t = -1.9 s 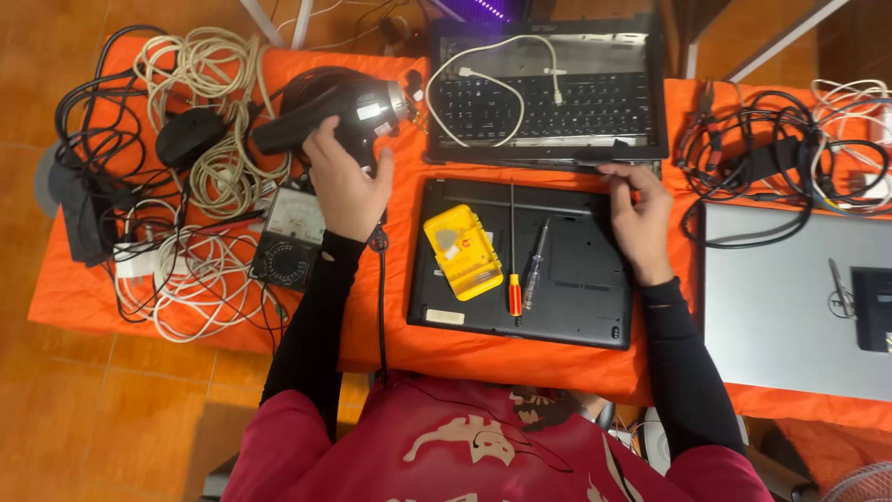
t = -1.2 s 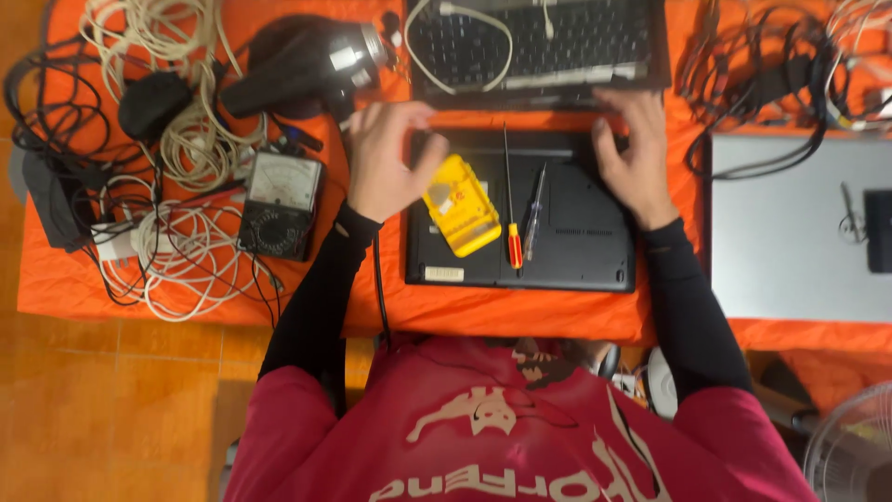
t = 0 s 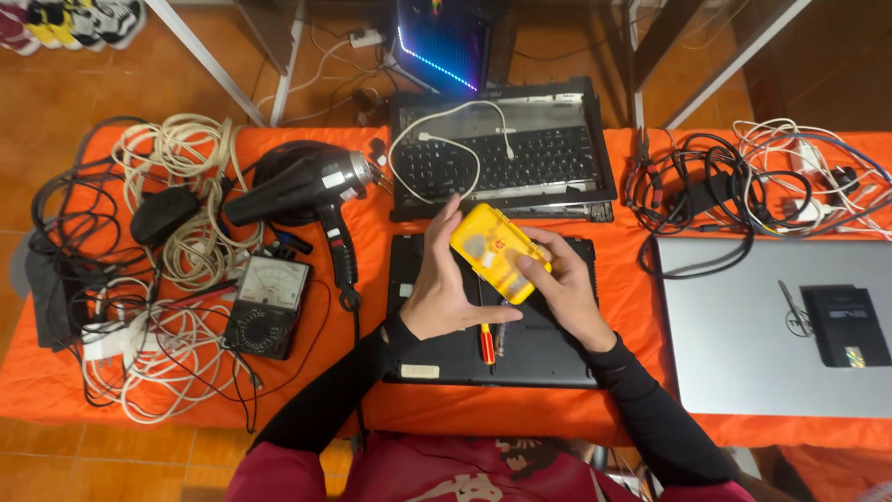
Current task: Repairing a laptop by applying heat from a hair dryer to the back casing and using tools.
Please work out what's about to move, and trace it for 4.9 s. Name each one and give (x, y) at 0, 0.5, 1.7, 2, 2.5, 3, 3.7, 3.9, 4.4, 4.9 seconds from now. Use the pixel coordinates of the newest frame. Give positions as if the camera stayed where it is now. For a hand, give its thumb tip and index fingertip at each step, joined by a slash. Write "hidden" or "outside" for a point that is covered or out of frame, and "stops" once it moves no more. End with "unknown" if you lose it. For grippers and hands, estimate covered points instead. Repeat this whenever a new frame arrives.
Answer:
yellow screwdriver bit case: (499, 252) (493, 264) (505, 273) (507, 275) (505, 275) (507, 285) (506, 278) (506, 280) (506, 278) (504, 273)
clear plastic case lid: (499, 252) (493, 263) (508, 263) (518, 249) (517, 247) (528, 231) (521, 240) (520, 239) (516, 239) (513, 235)
left hand: (517, 310)/(457, 214) (490, 303)/(473, 221) (494, 308)/(481, 226) (494, 310)/(483, 230) (494, 310)/(477, 228) (496, 319)/(484, 230) (499, 313)/(481, 228) stops
right hand: (523, 259)/(518, 231) (529, 267)/(523, 238) (530, 282)/(540, 239) (569, 258)/(554, 237) (564, 266)/(551, 246) (567, 248)/(551, 256) (555, 255)/(545, 248) (555, 256)/(545, 246) (552, 257)/(540, 247) (559, 265)/(561, 258)

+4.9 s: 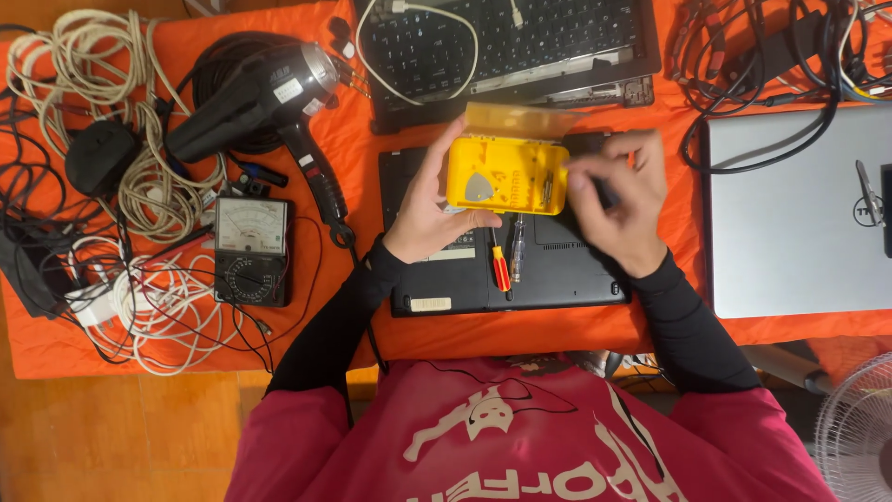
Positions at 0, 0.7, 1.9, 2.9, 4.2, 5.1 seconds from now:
yellow screwdriver bit case: (507, 174) (519, 186) (542, 162) (529, 151) (526, 159) (529, 158)
clear plastic case lid: (519, 121) (544, 137) (570, 106) (556, 87) (548, 103) (557, 96)
right hand: (580, 165)/(583, 156) (559, 175)/(549, 160) (546, 182)/(551, 172) (506, 180)/(510, 165) (541, 180)/(551, 179) (513, 189)/(510, 175)

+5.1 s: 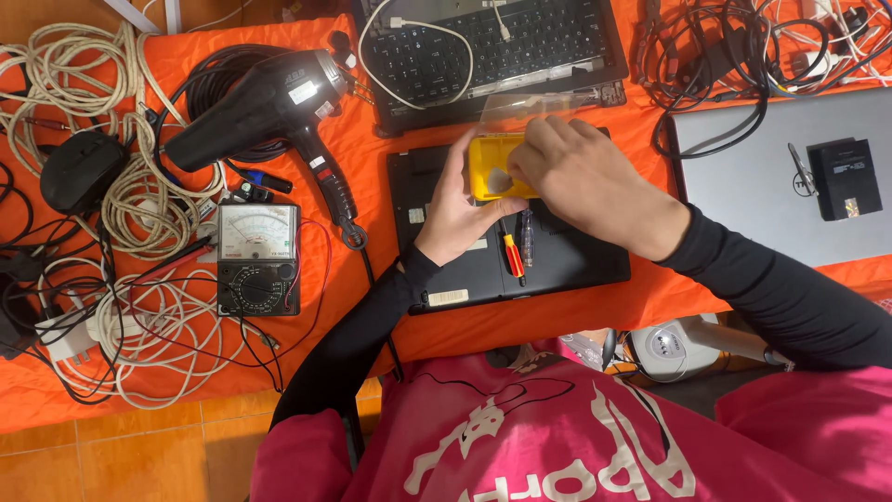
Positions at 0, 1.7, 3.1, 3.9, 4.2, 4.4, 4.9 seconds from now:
yellow screwdriver bit case: (511, 166) (692, 180) stops
clear plastic case lid: (530, 109) (767, 160) stops
red and yellow handled screwdriver: (511, 247) (511, 247) (511, 247) (511, 247) (511, 247) (447, 237) (505, 204)
clear tester screwdriver: (527, 237) (527, 237) (467, 184) (605, 177) (607, 188) stops
right hand: (530, 180)/(526, 166) (759, 189)/(751, 188) (477, 207)/(497, 204) (594, 178)/(611, 177) (482, 222)/(497, 215) (431, 243)/(455, 228) (502, 211)/(515, 213)

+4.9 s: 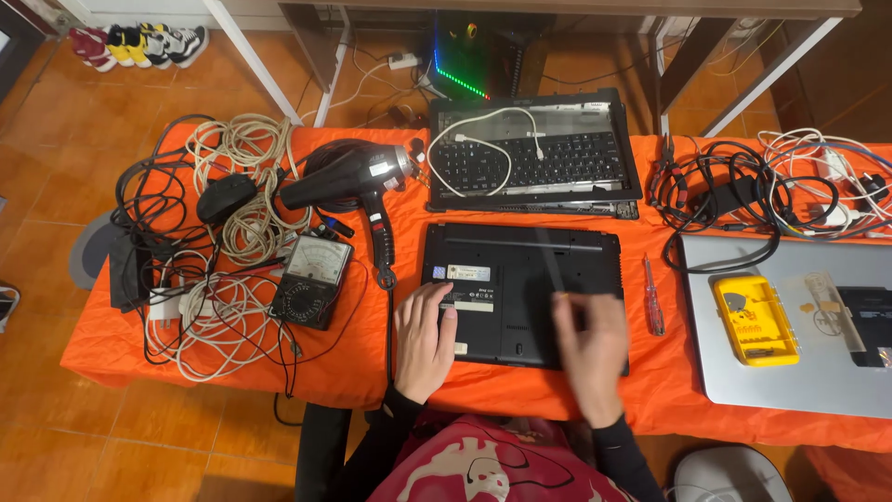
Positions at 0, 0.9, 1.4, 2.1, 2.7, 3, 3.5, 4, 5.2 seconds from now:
black hair dryer: (355, 174) (355, 174) (357, 180) (550, 238) (647, 273) (758, 287) (719, 285) (630, 288) (595, 268)
red and yellow handled screwdriver: (560, 290) (634, 295) stops
left hand: (451, 312)/(448, 288) (425, 284)/(402, 256) (399, 227)/(358, 205) (554, 326)/(517, 280) (541, 369)/(510, 321) (460, 321)/(420, 285) (488, 334)/(437, 279) (494, 352)/(428, 280) (484, 342)/(423, 277)
right hand: (558, 299)/(570, 304) (641, 310)/(657, 311) (649, 315)/(654, 313) (562, 320)/(572, 272) (618, 307)/(616, 317) (712, 319)/(716, 336) (691, 323)/(693, 336) (608, 319)/(613, 321) (574, 304)/(584, 317)

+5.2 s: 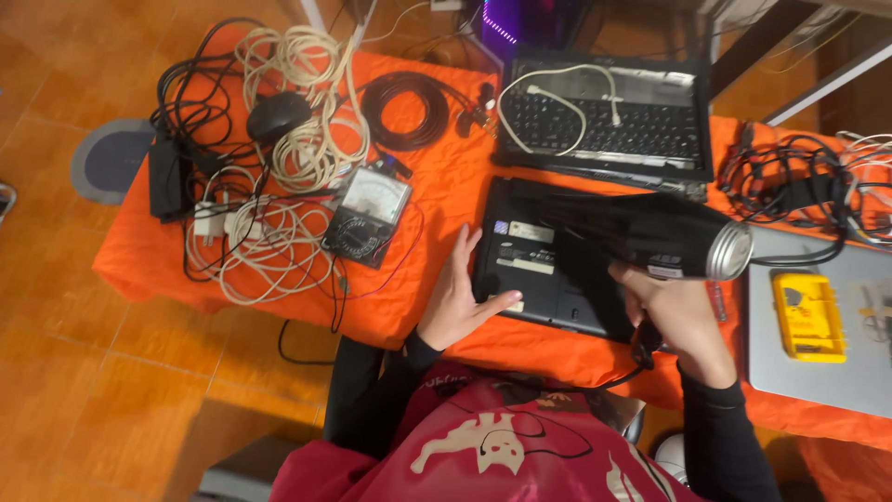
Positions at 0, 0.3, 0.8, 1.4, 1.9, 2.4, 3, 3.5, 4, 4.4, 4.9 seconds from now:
black hair dryer: (652, 233) (653, 240) (669, 251) (676, 261) (681, 273) (684, 279) (671, 267) (645, 260) (646, 250) (641, 249) (623, 238)
left hand: (515, 298)/(459, 226) (507, 287)/(459, 227) (491, 272)/(464, 228) (494, 271)/(468, 227) stops
right hand: (618, 268)/(627, 282) (616, 272)/(624, 282) (628, 279)/(633, 298) (625, 285)/(633, 309) (630, 292)/(636, 310) (629, 298)/(634, 300) (628, 288)/(632, 308) (602, 285)/(610, 292) (598, 279)/(601, 287) (592, 279)/(596, 289) (584, 266)/(589, 273)

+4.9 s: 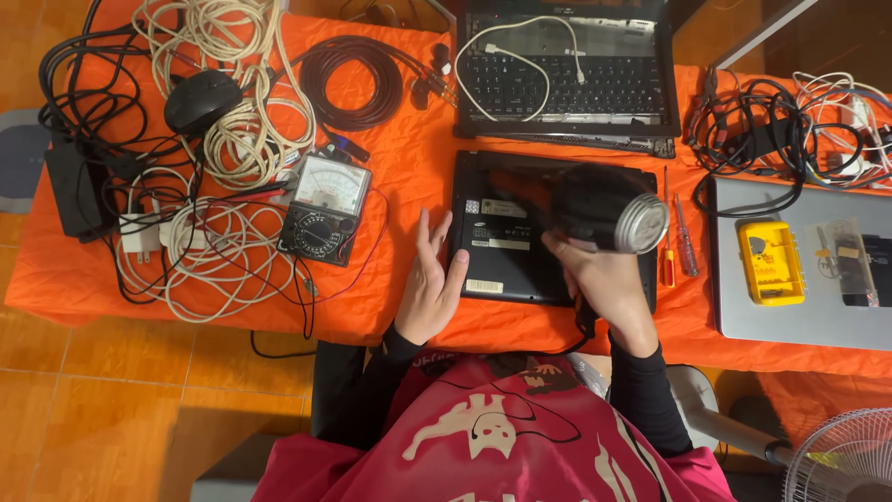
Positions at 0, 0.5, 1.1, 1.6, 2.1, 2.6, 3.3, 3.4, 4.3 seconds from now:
black hair dryer: (588, 204) (563, 222) (584, 222) (590, 234) (574, 254) (574, 274) (595, 284) stops
left hand: (462, 255)/(424, 210) (458, 254)/(422, 210) (450, 252)/(420, 209) (448, 251)/(419, 207) (446, 250)/(420, 207) (443, 247)/(426, 205) stops
right hand: (551, 237)/(556, 244) (535, 257)/(540, 259) (554, 278)/(541, 268) (556, 275)/(552, 275) (547, 284)/(545, 264) (553, 298)/(552, 277) (565, 320)/(566, 298) stops

